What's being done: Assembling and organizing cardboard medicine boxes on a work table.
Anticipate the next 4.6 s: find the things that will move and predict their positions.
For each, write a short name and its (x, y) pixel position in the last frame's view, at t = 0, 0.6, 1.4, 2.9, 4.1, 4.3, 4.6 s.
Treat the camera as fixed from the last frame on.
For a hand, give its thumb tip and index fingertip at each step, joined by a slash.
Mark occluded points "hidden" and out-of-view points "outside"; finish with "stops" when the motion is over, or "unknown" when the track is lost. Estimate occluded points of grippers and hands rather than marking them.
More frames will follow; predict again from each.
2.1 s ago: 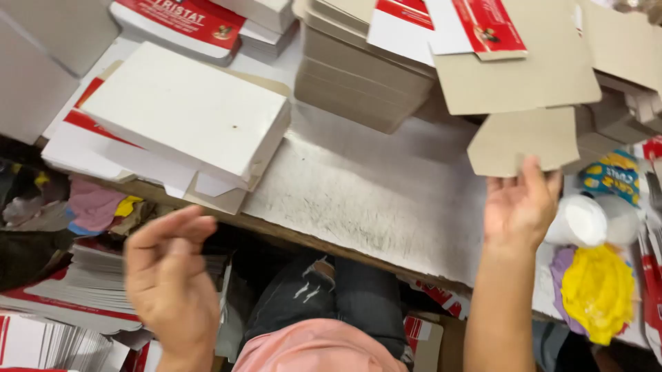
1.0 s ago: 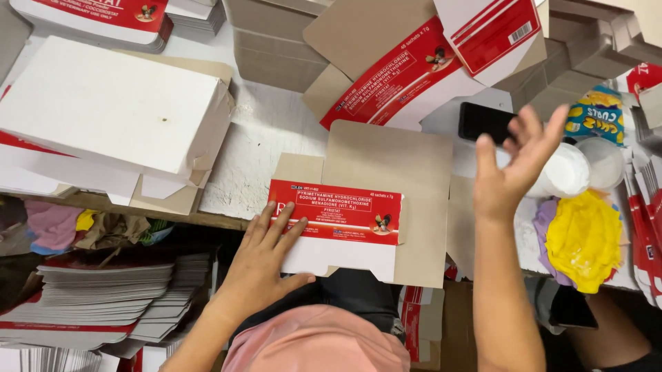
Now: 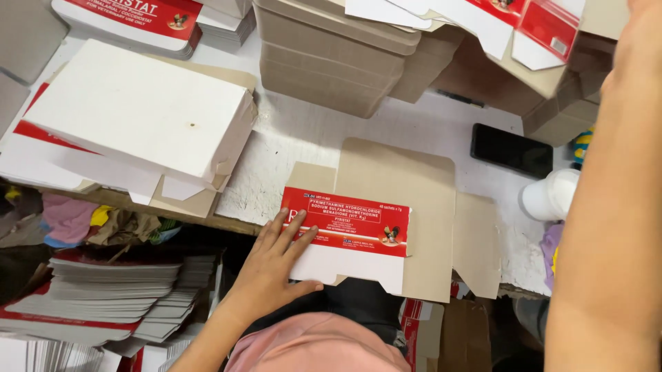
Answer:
red and white flat medicine carton: (378, 219) (375, 207) (373, 204) (378, 214) (374, 215) stops
left hand: (320, 290)/(313, 228) (321, 268)/(319, 226) (333, 271)/(324, 225) (372, 281)/(386, 220) (369, 281)/(380, 221) stops

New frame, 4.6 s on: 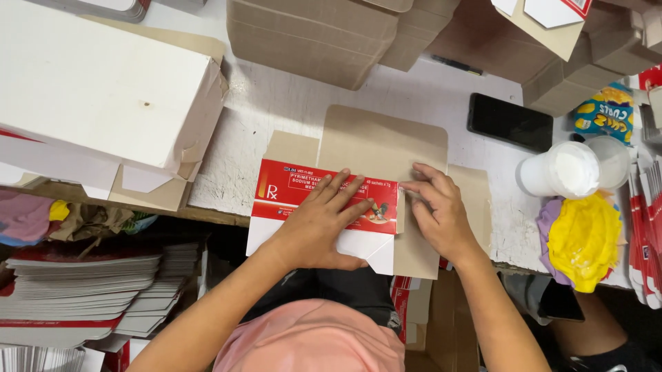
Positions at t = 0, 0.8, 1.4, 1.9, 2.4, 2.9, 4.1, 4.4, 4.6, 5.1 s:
left hand: (361, 265)/(369, 200) (361, 265)/(370, 202) (362, 266)/(371, 202) (356, 265)/(370, 200) (356, 261)/(369, 199) (407, 199)/(387, 184) (406, 232)/(411, 197) stops
right hand: (416, 202)/(403, 188) (417, 212)/(402, 187) (453, 245)/(452, 219) (424, 228)/(448, 183) (411, 211)/(431, 176) (413, 210)/(431, 176) (412, 211)/(440, 177) stops

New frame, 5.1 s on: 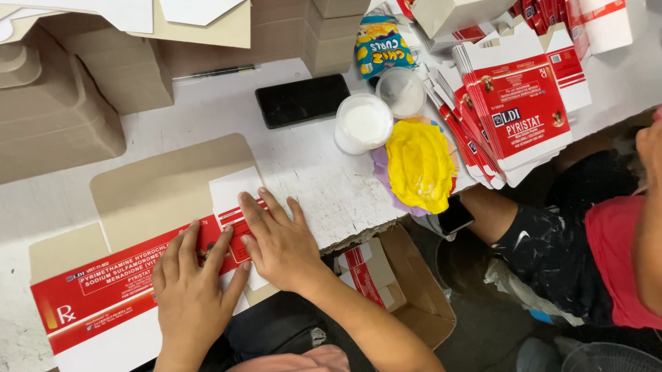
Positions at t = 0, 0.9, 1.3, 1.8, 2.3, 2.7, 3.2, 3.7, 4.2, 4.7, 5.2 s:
left hand: (246, 265)/(228, 230) (246, 265)/(229, 230) (246, 266)/(228, 232) (245, 263)/(227, 228) (247, 264)/(230, 228) (248, 264)/(230, 228) (246, 263)/(229, 228) (244, 264)/(224, 230) (237, 248)/(204, 219) (244, 264)/(202, 221) (223, 213)/(203, 211)

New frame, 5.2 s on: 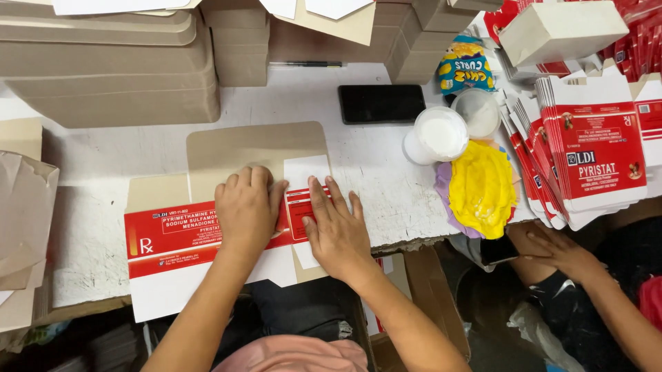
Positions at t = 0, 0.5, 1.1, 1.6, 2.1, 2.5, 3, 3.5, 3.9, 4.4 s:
red and white flat medicine carton: (233, 219) (232, 221) (231, 218) (225, 223) (228, 221) (228, 221) (229, 224) (228, 227) (226, 227) (221, 227)
left hand: (287, 189)/(270, 183) (297, 247)/(272, 200) (296, 248)/(286, 213) (300, 258)/(290, 219) (230, 248)/(206, 208) (193, 263)/(145, 226) (218, 252)/(185, 218) (283, 234)/(257, 216) (287, 245)/(255, 210) (300, 285)/(282, 246)
right hand: (305, 219)/(314, 178) (306, 218)/(315, 177) (305, 218)/(315, 176) (303, 217)/(310, 176) (303, 219)/(309, 179) (298, 222)/(310, 180) (293, 226)/(309, 180) (300, 222)/(309, 180) (285, 213)/(318, 149) (280, 184)/(312, 130)

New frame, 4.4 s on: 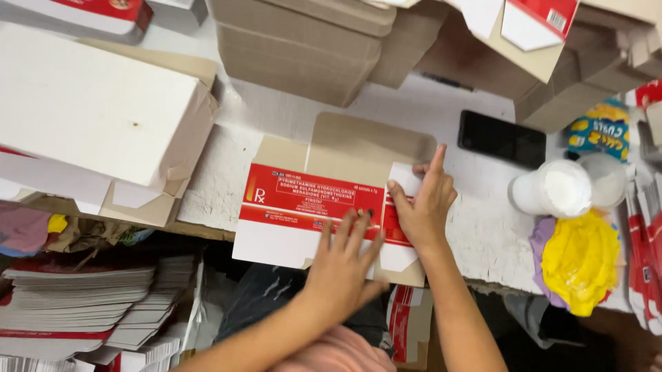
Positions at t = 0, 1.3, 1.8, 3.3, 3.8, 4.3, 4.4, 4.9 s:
red and white flat medicine carton: (336, 202) (114, 245) outside (78, 160) (54, 175) stops
red and white flat medicine carton: (512, 23) (512, 23) (512, 23) (512, 23) (512, 23) (512, 23) (512, 23) outside
taped white cardboard box: (103, 112) (103, 112) (103, 107) (131, 121) (148, 123) (124, 123) stops
left hand: (384, 281)/(382, 240) (204, 337)/(173, 311) outside (144, 188)/(140, 183) (137, 235)/(94, 218) (148, 235)/(124, 213) (132, 249)/(109, 232) (219, 284)/(215, 272)
right hand: (390, 183)/(445, 146) (425, 195)/(469, 166) (92, 164)/(62, 40) (110, 166)/(63, 27) (120, 175)/(71, 51) (124, 167)/(116, 58) (227, 108)/(243, 27) (576, 99)/(593, 58)

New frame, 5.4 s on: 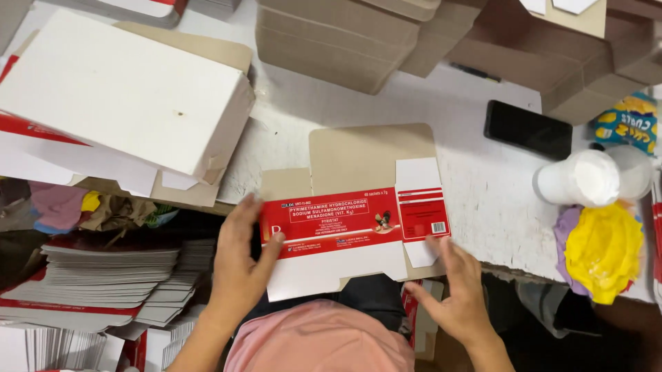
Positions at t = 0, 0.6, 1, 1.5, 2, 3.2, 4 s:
red and white flat medicine carton: (354, 215) (367, 214) (377, 216) (378, 210) (374, 209) (382, 205) (395, 207)
left hand: (273, 234)/(250, 197) (293, 241)/(282, 204) (293, 236)/(284, 200) (355, 299)/(360, 237) (391, 298)/(399, 248) (386, 289)/(390, 236) (379, 280)/(379, 225)
right hand: (411, 284)/(443, 233) (487, 270)/(534, 249) (504, 282)/(555, 273) (474, 270)/(512, 241) (429, 262)/(492, 223) (465, 253)/(501, 219) (552, 192)/(593, 176)

